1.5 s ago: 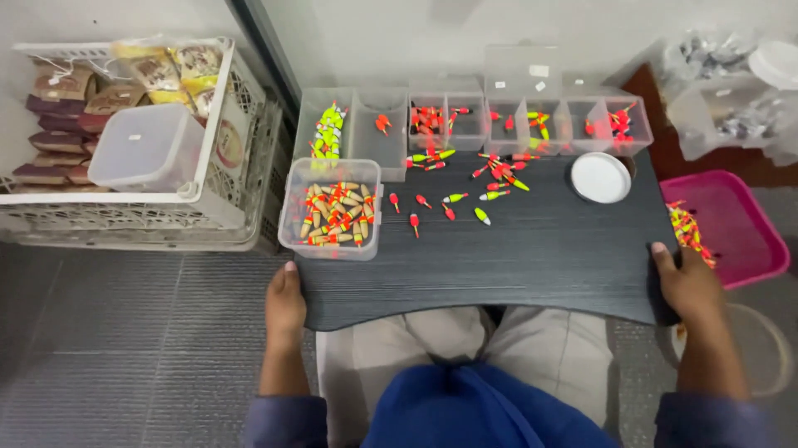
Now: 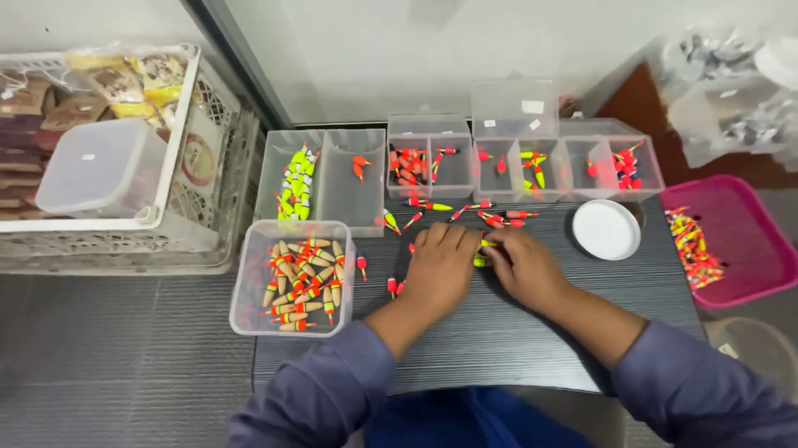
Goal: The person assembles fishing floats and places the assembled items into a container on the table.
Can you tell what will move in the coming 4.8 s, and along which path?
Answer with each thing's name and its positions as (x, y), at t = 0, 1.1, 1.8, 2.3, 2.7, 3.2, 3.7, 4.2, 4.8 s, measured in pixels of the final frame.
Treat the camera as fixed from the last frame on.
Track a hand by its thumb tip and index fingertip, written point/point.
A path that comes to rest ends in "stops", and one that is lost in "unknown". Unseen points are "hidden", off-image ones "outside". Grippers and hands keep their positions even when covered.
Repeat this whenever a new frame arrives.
yellow float with orange and black top: (487, 244) (492, 247) (494, 248) (491, 249) (486, 250) (550, 168) stops
slim salmon float with black ends: (519, 214) (519, 214) (519, 214) (519, 214) (519, 214) (519, 214) (504, 232) (488, 251) (491, 246)
right hand: (487, 250)/(487, 239) (493, 243)/(491, 248) (493, 246)/(492, 248) (495, 245)/(494, 241) (496, 245)/(494, 251) (531, 216)/(531, 201) (502, 247)/(501, 234) (508, 248)/(504, 261) (511, 241)/(508, 250)

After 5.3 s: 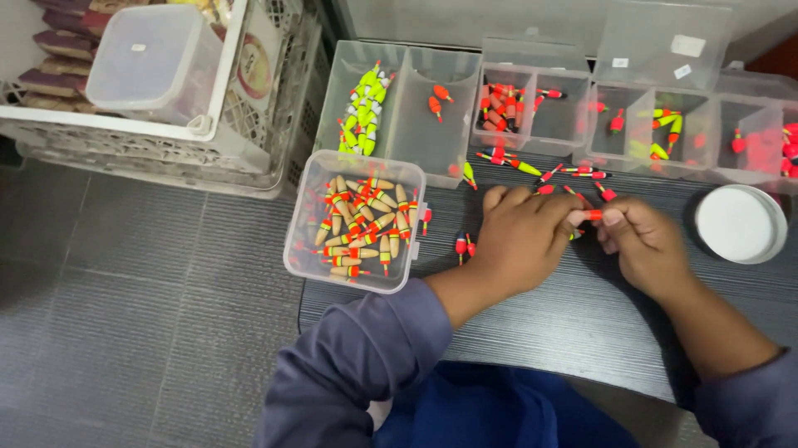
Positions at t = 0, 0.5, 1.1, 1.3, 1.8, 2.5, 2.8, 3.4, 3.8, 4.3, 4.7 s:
slim salmon float with black ends: (587, 215) (587, 214) (588, 218) (588, 218) (585, 220) (585, 220) (585, 221) (584, 220) (575, 134) (513, 114) (513, 114)
left hand: (577, 215)/(578, 212) (584, 217)/(583, 213) (592, 222)/(587, 207) (588, 225)/(588, 210) (589, 224)/(587, 213) (593, 226)/(598, 210) (591, 226)/(596, 212) (586, 226)/(595, 213) (611, 274)/(616, 265) (538, 210)/(555, 201) (568, 201)/(576, 195)
right hand: (610, 213)/(598, 224) (610, 213)/(599, 224) (613, 208)/(600, 231) (611, 209)/(599, 232) (610, 211)/(599, 234) (609, 212)/(596, 232) (609, 211)/(596, 234) (607, 212)/(596, 234) (607, 143)/(599, 155) (567, 254)/(572, 231) (575, 241)/(577, 218)

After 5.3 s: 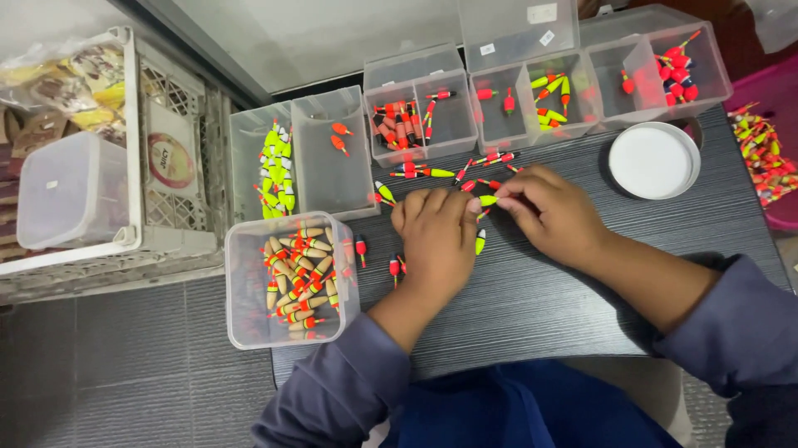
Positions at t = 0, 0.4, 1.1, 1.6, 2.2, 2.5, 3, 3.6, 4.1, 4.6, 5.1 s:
yellow float with white top: (487, 200) (493, 200) (494, 204) (496, 207) (501, 203) (502, 202) (500, 172) (256, 141) stops
small round red float: (417, 217) (417, 217) (417, 217) (417, 217) (417, 217) (417, 217) (417, 217) (417, 217) (411, 197) (490, 210) (487, 208)
left hand: (476, 205)/(472, 206) (481, 209)/(480, 203) (491, 214)/(483, 204) (494, 217)/(487, 203) (488, 213)/(483, 204) (491, 217)/(483, 204) (468, 213)/(448, 176) (514, 292)/(515, 285) (510, 296)/(518, 282) (473, 208)/(471, 212) (483, 208)/(481, 209)
right hand: (501, 201)/(499, 196) (507, 194)/(499, 198) (507, 193)/(502, 205) (505, 196)/(502, 208) (509, 195)/(506, 210) (508, 191)/(505, 206) (500, 171)/(500, 182) (354, 186)/(362, 181) (403, 209)/(410, 199) (490, 215)/(487, 203) (497, 202)/(495, 217)

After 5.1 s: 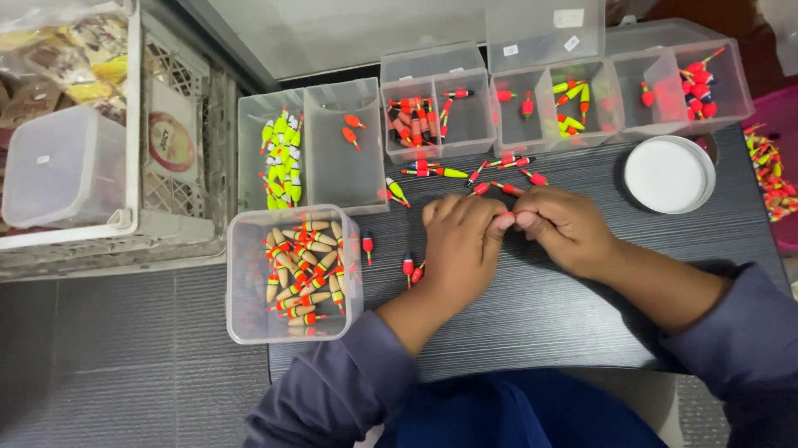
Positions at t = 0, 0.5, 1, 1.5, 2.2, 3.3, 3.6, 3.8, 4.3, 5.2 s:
small round red float: (507, 217) (510, 211) (511, 213) (511, 216) (512, 214) (540, 182) (640, 103) (644, 122) stops
slim salmon float with black ends: (510, 189) (510, 189) (510, 189) (510, 189) (510, 189) (510, 189) (510, 189) (510, 189) (521, 193) (524, 204)
left hand: (510, 218)/(505, 218) (512, 218)/(508, 206) (514, 217)/(505, 207) (519, 225)/(504, 215) (511, 217)/(507, 215) (515, 220)/(508, 195) (483, 210)/(497, 189) (489, 212)/(499, 191) (497, 211)/(498, 191) (506, 217)/(507, 214)
right hand: (521, 213)/(517, 227) (522, 202)/(519, 222) (522, 197)/(524, 225) (525, 200)/(523, 227) (524, 202)/(525, 228) (561, 184)/(556, 195) (664, 109)/(681, 91) (542, 202)/(549, 176) (532, 198)/(529, 188) (527, 206)/(525, 189)

